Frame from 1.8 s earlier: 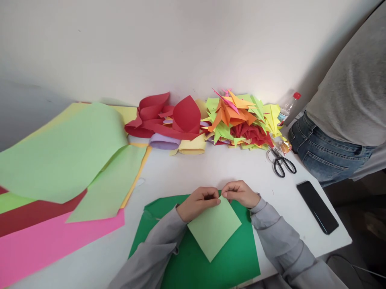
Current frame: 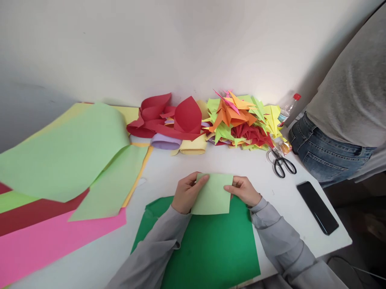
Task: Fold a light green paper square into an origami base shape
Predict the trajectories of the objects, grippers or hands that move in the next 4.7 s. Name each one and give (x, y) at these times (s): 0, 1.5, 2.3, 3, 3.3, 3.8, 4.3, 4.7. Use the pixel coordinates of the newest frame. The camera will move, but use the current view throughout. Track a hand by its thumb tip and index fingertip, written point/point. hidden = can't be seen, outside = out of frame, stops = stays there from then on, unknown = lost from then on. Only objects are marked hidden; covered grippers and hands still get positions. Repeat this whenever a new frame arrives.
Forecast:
light green folded paper square: (213, 194) (219, 175) (217, 170) (217, 171) (219, 172) (218, 172) (218, 173) (222, 179)
left hand: (209, 176)/(206, 184) (214, 181)/(214, 178) (222, 186)/(210, 207) (222, 188)/(220, 203) (223, 190)/(221, 203) (222, 186)/(220, 200) (222, 190)/(216, 203) (221, 196)/(209, 209)
right hand: (225, 187)/(229, 190) (231, 175)/(231, 180) (226, 182)/(225, 181) (229, 179)/(232, 181) (231, 175)/(232, 175) (230, 177)/(232, 175) (231, 176)/(231, 177) (233, 176)/(234, 180)

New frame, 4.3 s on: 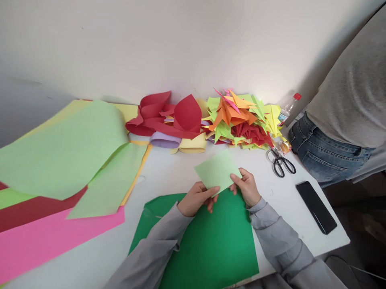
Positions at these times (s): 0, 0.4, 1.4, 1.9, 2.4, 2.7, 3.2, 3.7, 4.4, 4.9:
light green folded paper square: (218, 172) (222, 178) (225, 187) (231, 184) (230, 185) (233, 187) (226, 204) (231, 192) (228, 196) (230, 196)
left hand: (221, 189)/(215, 202) (220, 195)/(209, 208) (222, 194)/(208, 215) (223, 197)/(212, 210) (224, 199)/(211, 216) (224, 200)/(213, 211) (220, 185)/(215, 198) (216, 183)/(214, 185) (214, 183)/(214, 183) (212, 186)/(213, 188)
right hand: (230, 175)/(231, 176) (232, 175)/(234, 179) (238, 170)/(237, 175) (242, 167)/(240, 172) (241, 167)/(240, 173) (241, 168)/(240, 173) (230, 177)/(230, 182) (239, 170)/(238, 175) (235, 174)/(233, 177) (235, 173)/(235, 178)

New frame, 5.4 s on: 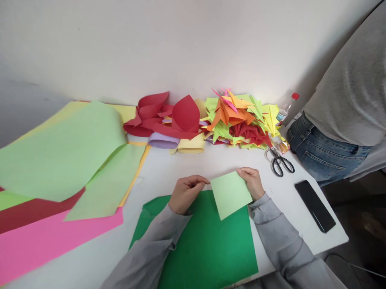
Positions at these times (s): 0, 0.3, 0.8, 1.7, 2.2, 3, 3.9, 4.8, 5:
light green folded paper square: (230, 193) (225, 213) (221, 215) (222, 218) (221, 218) (229, 199) (223, 220) (218, 225) (216, 218)
left hand: (205, 184)/(208, 185) (218, 188)/(218, 194) (220, 190)/(219, 195) (220, 193)/(211, 204) (218, 193)/(211, 204) (215, 191)/(207, 202) (222, 195)/(216, 203) (219, 193)/(214, 202) (215, 187)/(213, 196)
right hand: (237, 170)/(236, 176) (224, 186)/(226, 191) (221, 188)/(223, 192) (220, 190)/(223, 195) (220, 189)/(222, 195) (232, 174)/(234, 178) (221, 189)/(223, 196) (220, 197)/(224, 200) (221, 194)/(225, 197)

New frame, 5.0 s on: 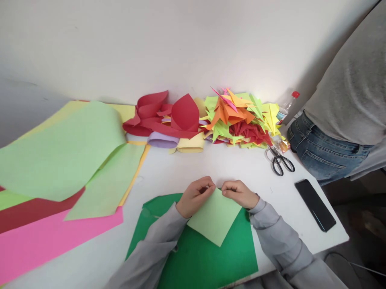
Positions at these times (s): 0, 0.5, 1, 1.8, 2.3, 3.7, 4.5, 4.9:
light green folded paper square: (216, 217) (207, 203) (208, 203) (216, 227) (223, 223) (222, 189) (220, 186) (214, 178)
left hand: (215, 186)/(212, 195) (201, 175)/(198, 183) (202, 175)/(199, 182) (223, 191)/(214, 201) (222, 192)/(214, 201) (207, 178)/(200, 191) (223, 191)/(219, 196) (212, 179)/(205, 189)
right hand: (221, 194)/(225, 197) (227, 185)/(230, 189) (228, 183)/(233, 189) (218, 198)/(229, 202) (219, 194)/(229, 199) (232, 174)/(234, 180) (231, 175)/(228, 177) (236, 171)/(231, 165)

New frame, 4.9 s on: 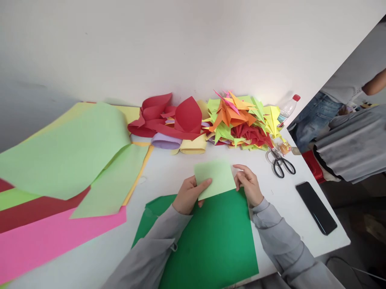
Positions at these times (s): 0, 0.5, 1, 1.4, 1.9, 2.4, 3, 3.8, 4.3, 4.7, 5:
light green folded paper square: (215, 179) (213, 177) (213, 178) (220, 173) (225, 179) (222, 174) (218, 219) (213, 177) (215, 182) (213, 183) (211, 184)
left hand: (214, 180)/(206, 190) (212, 178)/(205, 185) (212, 176)/(206, 185) (208, 174)/(209, 168) (215, 183)/(218, 182) (197, 172)/(193, 176) (221, 192)/(215, 197) (200, 173)/(190, 168) (204, 202)/(213, 201) (207, 211)/(217, 206) (205, 212)/(217, 206)
right hand: (238, 172)/(233, 166) (234, 179)/(230, 175) (232, 182)/(228, 176) (235, 178)/(234, 179) (229, 186)/(228, 176) (248, 167)/(253, 161) (233, 179)/(236, 168) (231, 195)/(217, 192) (233, 209)/(222, 204) (228, 192)/(231, 190) (230, 184)/(232, 186)

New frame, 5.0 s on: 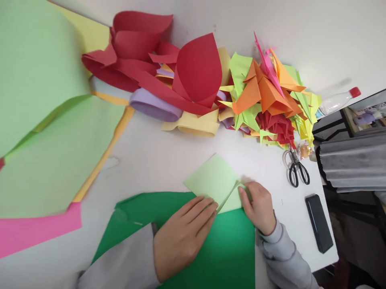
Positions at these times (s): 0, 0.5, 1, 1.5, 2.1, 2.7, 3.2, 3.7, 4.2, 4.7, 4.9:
left hand: (207, 225)/(222, 215) (207, 225)/(220, 217) (217, 228)/(224, 211) (217, 228)/(224, 213) (217, 229)/(220, 213) (212, 230)/(218, 217) (216, 228)/(219, 213) (215, 235)/(216, 225) (216, 232)/(219, 221) (212, 229)/(220, 217) (214, 230)/(219, 217)
right hand: (241, 189)/(242, 190) (244, 187)/(243, 186) (244, 186)/(240, 185) (244, 186)/(239, 183) (244, 186)/(239, 183) (244, 186)/(239, 183) (245, 186)/(242, 181) (245, 186)/(242, 183) (226, 220)/(225, 204) (225, 215)/(230, 195) (227, 213)/(232, 194)

